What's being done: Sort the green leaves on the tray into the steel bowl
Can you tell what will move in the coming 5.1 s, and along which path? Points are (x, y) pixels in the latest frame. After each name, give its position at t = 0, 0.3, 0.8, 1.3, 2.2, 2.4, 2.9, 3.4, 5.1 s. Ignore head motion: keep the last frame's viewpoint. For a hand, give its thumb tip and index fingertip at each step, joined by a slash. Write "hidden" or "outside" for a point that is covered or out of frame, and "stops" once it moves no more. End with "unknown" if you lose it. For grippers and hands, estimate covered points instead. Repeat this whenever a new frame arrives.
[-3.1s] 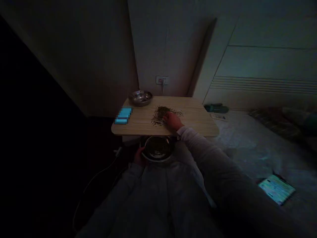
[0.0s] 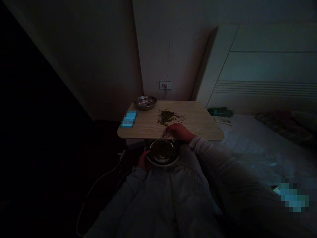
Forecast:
small clear plastic scraper: (166, 130) (167, 130) (174, 125) (174, 128) (171, 129) stops
right hand: (172, 132)/(166, 133) (171, 130)/(167, 131) (177, 123)/(174, 122) (177, 129)/(174, 126) (176, 129)/(172, 127) (174, 130)/(171, 128) stops

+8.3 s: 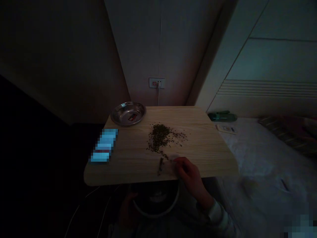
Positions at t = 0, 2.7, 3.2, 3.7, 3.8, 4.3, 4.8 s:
steel bowl with green bits: (155, 197) (158, 205) (162, 205) (166, 203) (168, 200) (170, 199) (168, 201)
small clear plastic scraper: (169, 167) (173, 171) (177, 170) (174, 174) (177, 170) (179, 168) (180, 166)
left hand: (137, 196)/(134, 193) (138, 201)/(138, 194) (142, 205)/(139, 197) (150, 203)/(150, 196) (153, 204)/(151, 200) (160, 208)/(159, 196) (154, 215)/(155, 195)
right hand: (177, 166)/(173, 163) (180, 180)/(178, 177) (187, 177)/(184, 173) (186, 176)/(181, 173) (189, 174)/(183, 171) (190, 172)/(185, 169) (189, 171)/(186, 165)

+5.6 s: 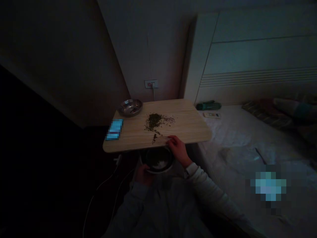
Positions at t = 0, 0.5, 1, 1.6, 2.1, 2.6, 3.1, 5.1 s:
left hand: (151, 167)/(152, 158) (150, 169)/(150, 161) (148, 168)/(148, 161) (149, 168)/(148, 162) (149, 168)/(148, 160) (149, 168)/(146, 163) (148, 168)/(148, 162) (149, 169)/(148, 161)
right hand: (169, 141)/(167, 138) (167, 143)/(165, 140) (170, 141)/(169, 138) (168, 141)/(166, 138) (168, 142)/(166, 139) (167, 132)/(165, 132) (166, 135)/(164, 134) (164, 138)/(161, 136)

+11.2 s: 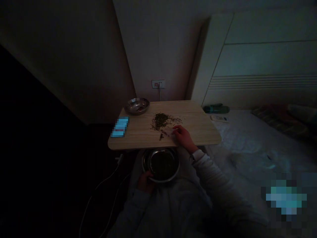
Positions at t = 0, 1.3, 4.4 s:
small clear plastic scraper: (170, 133) (165, 139) (164, 140)
right hand: (174, 132)/(172, 130) (168, 141)/(167, 138) (171, 139)/(169, 137)

